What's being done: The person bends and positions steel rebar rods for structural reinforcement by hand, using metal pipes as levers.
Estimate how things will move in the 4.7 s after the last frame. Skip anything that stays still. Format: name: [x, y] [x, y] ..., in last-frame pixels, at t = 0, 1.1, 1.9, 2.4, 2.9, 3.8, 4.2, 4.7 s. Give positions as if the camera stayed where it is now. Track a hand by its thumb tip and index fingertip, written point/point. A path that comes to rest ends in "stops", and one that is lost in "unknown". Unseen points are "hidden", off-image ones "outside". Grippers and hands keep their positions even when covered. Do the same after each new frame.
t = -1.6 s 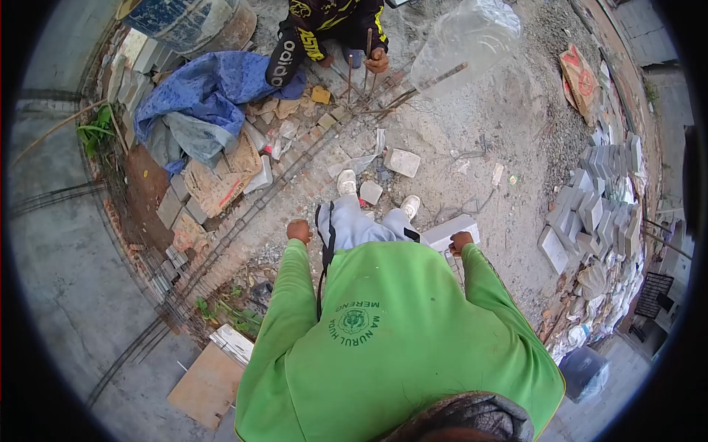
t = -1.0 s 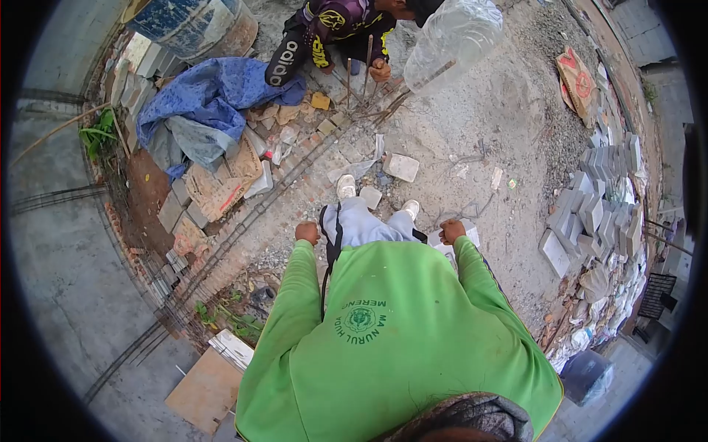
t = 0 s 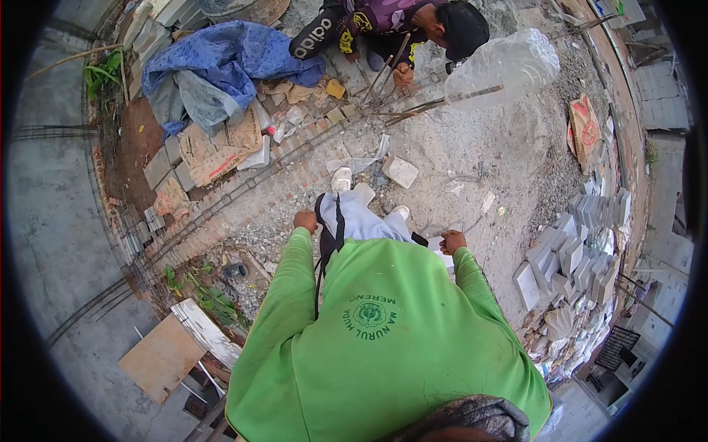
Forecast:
left hand: [311, 228]/[309, 223] [309, 230]/[306, 225] [309, 229]/[308, 225] [308, 226]/[307, 221] [304, 224]/[303, 218] [366, 189]/[365, 189] [411, 133]/[398, 125] [406, 115]/[397, 111]
right hand: [442, 233]/[440, 235] [436, 236]/[435, 238] [437, 237]/[435, 239] [438, 237]/[436, 239] [430, 245]/[427, 246] [431, 287]/[430, 287] [476, 259]/[472, 258] [541, 225]/[539, 225]

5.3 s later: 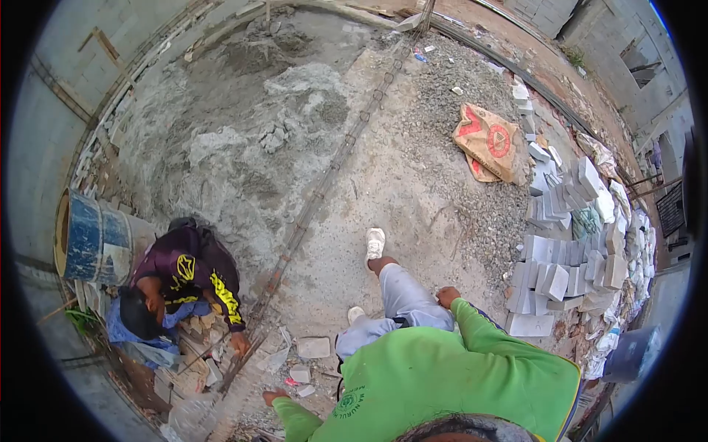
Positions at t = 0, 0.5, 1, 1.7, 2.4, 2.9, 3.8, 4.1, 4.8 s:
left hand: [278, 384]/[268, 387] [290, 217]/[291, 216] [322, 136]/[318, 134] [379, 34]/[378, 37] [419, 14]/[418, 14] [420, 7]/[421, 8] outside outside outside
right hand: [436, 298]/[438, 297] [440, 187]/[440, 189] [452, 167]/[452, 166] [469, 76]/[469, 79] [478, 60]/[479, 64] [486, 37]/[487, 39] [501, 16]/[502, 19] [498, 7]/[498, 9] outside

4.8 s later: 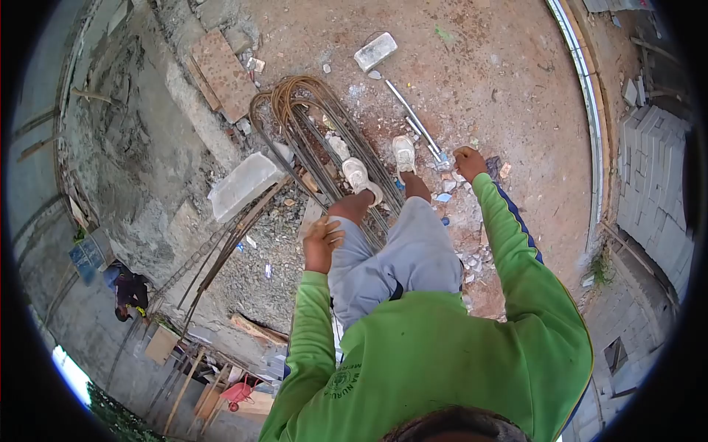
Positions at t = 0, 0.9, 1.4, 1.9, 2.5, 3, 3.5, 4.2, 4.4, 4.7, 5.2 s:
long steel pipe: [410, 113] [412, 117] [405, 111] [393, 141] [427, 216] [322, 264] hidden hidden hidden hidden [169, 302]
short steel pipe: [425, 138] [427, 141] [423, 136] [438, 162] hidden hidden hidden hidden hidden hidden hidden
left hand: [321, 222]/[329, 218] [408, 179]/[408, 177] [407, 179]/[407, 177] [386, 188]/[395, 184] [324, 301]/[327, 290] [354, 340]/[354, 329] [316, 342]/[316, 334] [290, 362]/[290, 361] [289, 364]/[292, 362] [245, 349]/[247, 349] [213, 346]/[213, 345]
right hand: [457, 154]/[454, 156] [407, 125]/[418, 114] [407, 121]/[413, 115] [412, 153]/[411, 144] [444, 226]/[448, 223] [349, 261]/[351, 262] [282, 283]/[287, 282] [227, 325]/[230, 325] [223, 321]/[225, 319] [192, 325]/[194, 324] [173, 303]/[175, 304]

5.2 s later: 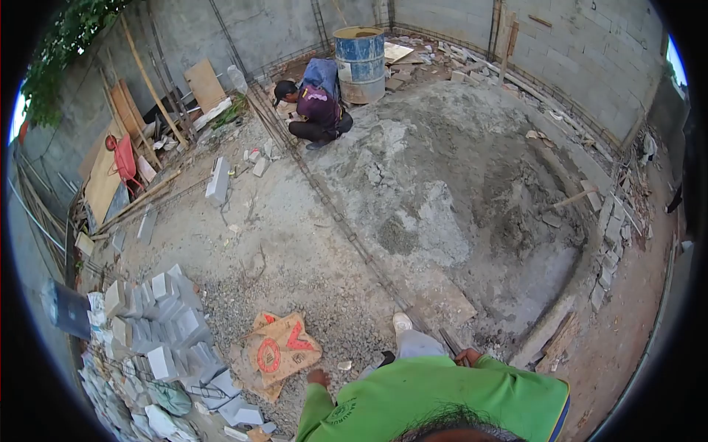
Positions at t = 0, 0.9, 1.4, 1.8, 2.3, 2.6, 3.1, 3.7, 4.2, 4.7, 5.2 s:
long steel pipe: [451, 344] [379, 226] [338, 187] [319, 166] [308, 173] [297, 161] [269, 159] [250, 142] [222, 124] [217, 132] [238, 136]
short steel pipe: hidden hidden hidden [319, 180] hidden hidden hidden [248, 150] [222, 124] [218, 131] [231, 144]
left hand: [331, 371]/[331, 370] [275, 238]/[277, 239] [281, 165]/[284, 167] [277, 163]/[280, 166] [233, 202]/[237, 208] [223, 192]/[226, 193] [214, 189]/[218, 192] [197, 163]/[199, 166] [212, 118]/[216, 121] [211, 127]/[213, 130] [210, 131]/[212, 135]
right hand: [458, 358]/[456, 361] [387, 231]/[384, 238] [340, 193]/[336, 199] [317, 169]/[315, 172] [310, 180]/[310, 184] [293, 168]/[298, 170] [271, 162]/[272, 164] [249, 144]/[254, 145] [220, 125]/[223, 124] [215, 132]/[219, 133] [234, 139]/[237, 142]

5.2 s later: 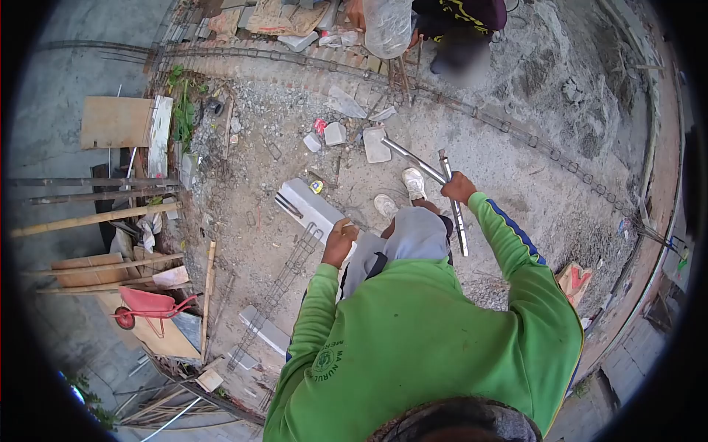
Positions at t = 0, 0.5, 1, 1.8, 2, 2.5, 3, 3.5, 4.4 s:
long steel pipe: [426, 168] [410, 209] [365, 215] [334, 174] [333, 151] [353, 173] [366, 125] [370, 121] hidden
short steel pipe: [455, 203] [416, 222] [353, 230] [299, 250] [293, 208] [198, 220] [281, 232] [284, 216] [302, 173]
steel rebar rod: [377, 106] [377, 106] [377, 106] [343, 97] [337, 79] [353, 96] [365, 115] [361, 109] [334, 56]
left hand: [356, 226]/[350, 221] [372, 161]/[386, 170] [368, 159]/[375, 173] [353, 148]/[360, 162] [355, 163]/[356, 175] [365, 139]/[361, 147] [370, 115]/[372, 121] [375, 119]/[377, 123] [278, 96]/[282, 104]
right hand: [448, 189]/[451, 185] [400, 220]/[401, 214] [340, 220]/[349, 220] [282, 221]/[296, 221] [289, 178]/[299, 181] [185, 216]/[189, 225] [265, 219]/[267, 221] [275, 210]/[275, 211] [290, 174]/[295, 180]

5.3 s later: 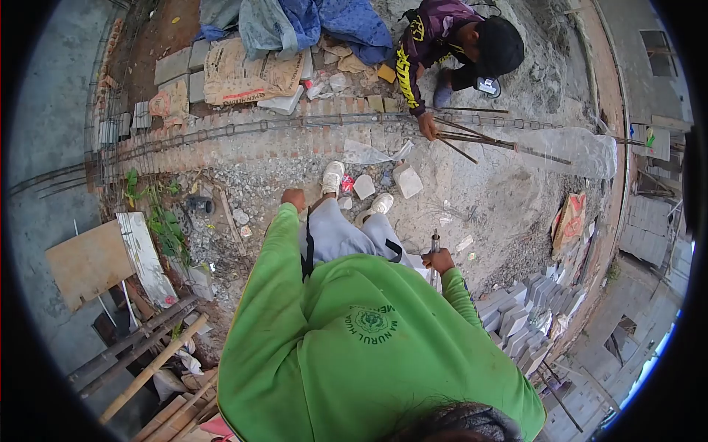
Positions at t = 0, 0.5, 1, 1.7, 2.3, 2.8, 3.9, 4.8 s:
short steel pipe: [435, 252] [434, 257] [417, 242] [366, 184] [281, 201] [308, 177] [282, 158] [367, 147]
left hand: [305, 209]/[300, 201] [303, 203]/[301, 207] [358, 207]/[347, 182] [354, 191]/[356, 184] [271, 224]/[271, 221] [306, 189]/[298, 192] [298, 187]/[294, 189] [350, 181]/[353, 180]
right hand: [422, 256]/[423, 259] [419, 262]/[420, 265] [410, 243]/[416, 242] [404, 199]/[406, 193] [407, 225]/[407, 225] [415, 199]/[415, 198] [372, 145]/[374, 140] [373, 146]/[375, 144]

